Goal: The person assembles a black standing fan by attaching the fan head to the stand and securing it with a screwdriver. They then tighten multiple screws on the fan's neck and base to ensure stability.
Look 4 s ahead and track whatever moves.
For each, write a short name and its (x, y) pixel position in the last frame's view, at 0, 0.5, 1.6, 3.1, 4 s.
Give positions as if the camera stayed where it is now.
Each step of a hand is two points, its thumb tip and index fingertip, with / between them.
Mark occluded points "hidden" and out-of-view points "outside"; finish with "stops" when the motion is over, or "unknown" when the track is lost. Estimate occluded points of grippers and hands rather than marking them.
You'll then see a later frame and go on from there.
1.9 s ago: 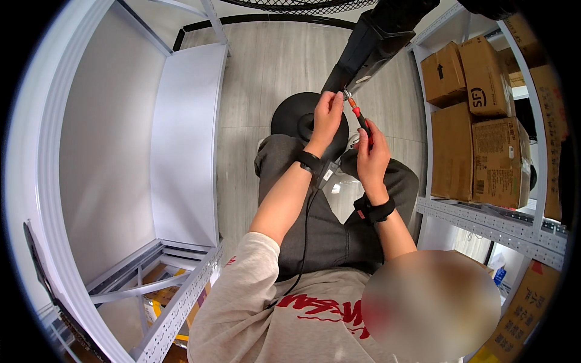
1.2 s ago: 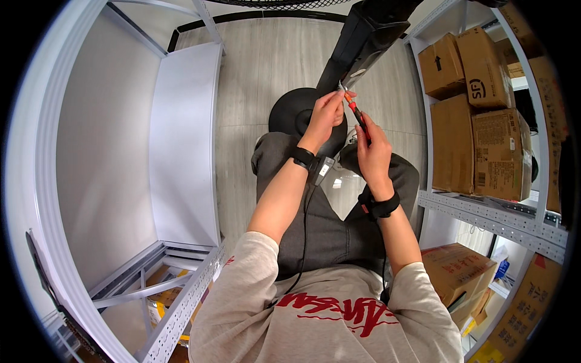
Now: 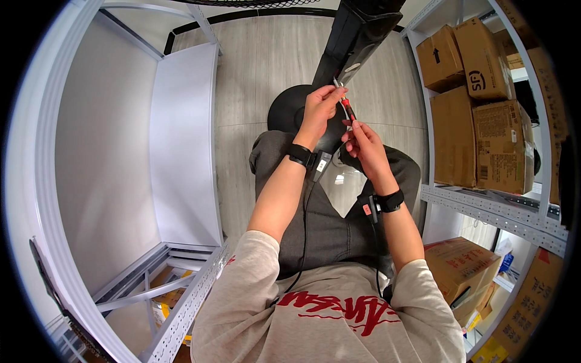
right hand: (356, 121)/(344, 125) (352, 123)/(348, 118) (352, 123)/(353, 118) (353, 124)/(358, 112) (357, 124)/(362, 110)

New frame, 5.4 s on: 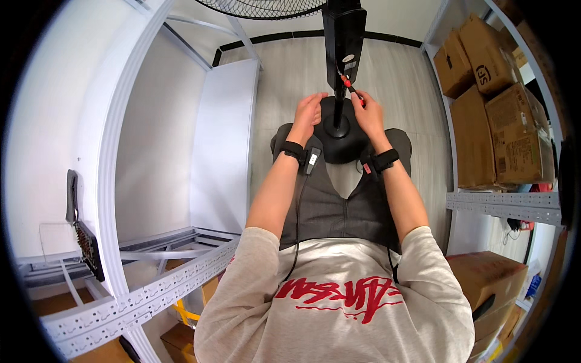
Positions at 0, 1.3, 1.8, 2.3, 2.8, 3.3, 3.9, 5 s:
red and black screwdriver: (350, 88) (350, 93) (355, 101) (364, 103) stops
left hand: (319, 95)/(327, 95) (344, 81)/(328, 73) (348, 87)/(333, 80) (344, 89)/(347, 94) (347, 89)/(355, 88) stops
right hand: (353, 94)/(356, 93) (357, 96)/(358, 96) (364, 107)/(364, 105) (370, 111)/(369, 109) (367, 110)/(371, 107) (377, 109)/(371, 127) (376, 106)/(372, 124) (371, 111)/(373, 117)

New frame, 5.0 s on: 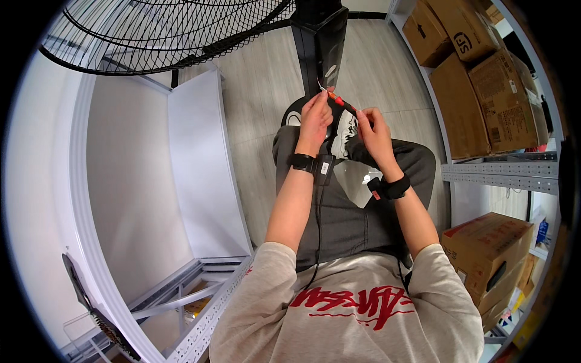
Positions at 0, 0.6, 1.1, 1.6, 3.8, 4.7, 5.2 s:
red and black screwdriver: (344, 104) (346, 106) (347, 106) (346, 107) (343, 110) (353, 114) (356, 119)
left hand: (324, 93)/(334, 91) (331, 94)/(341, 94) (334, 96)/(346, 96) (334, 96)/(346, 97) unknown
right hand: (357, 115)/(359, 119) (360, 116)/(360, 127) (364, 115)/(362, 126) (358, 119)/(361, 127) (360, 120)/(357, 129) (368, 128)/(370, 128) (372, 130)/(373, 131)

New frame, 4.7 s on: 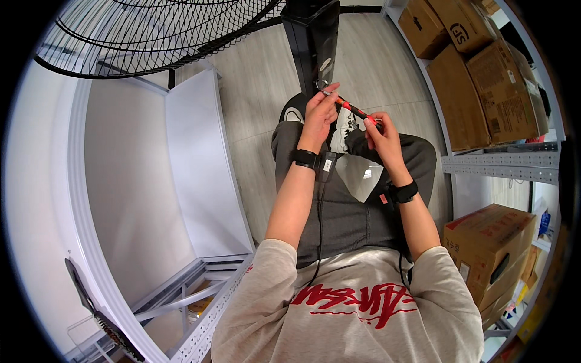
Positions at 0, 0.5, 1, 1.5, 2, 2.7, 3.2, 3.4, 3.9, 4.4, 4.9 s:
red and black screwdriver: (350, 107) (354, 112) (349, 111) (341, 112) (334, 117) stops
left hand: (331, 91)/(339, 86) (310, 87)/(327, 94) (297, 101)/(301, 102) (304, 102)/(301, 87) (310, 106)/(302, 89) (319, 106)/(326, 102) (323, 100)/(328, 103) stops
right hand: (366, 121)/(368, 121) (370, 123)/(371, 124) (362, 117)/(362, 122) (354, 117)/(352, 124) (343, 125)/(342, 133) (342, 128)/(343, 130) (344, 127)/(344, 130) (344, 127)/(342, 130) (342, 128)/(342, 129) (345, 126)/(348, 124) (345, 125)/(348, 122)

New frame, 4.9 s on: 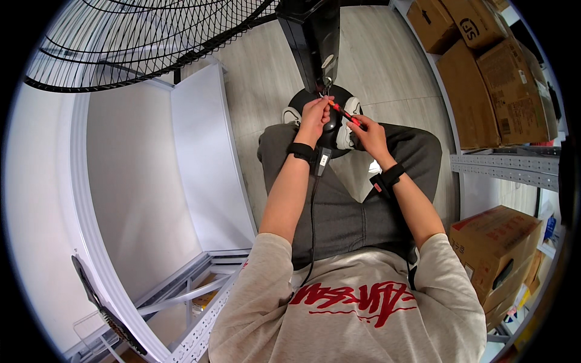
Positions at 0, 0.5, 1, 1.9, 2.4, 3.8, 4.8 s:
right hand: (349, 122)/(353, 118) (355, 117)/(350, 130) stops

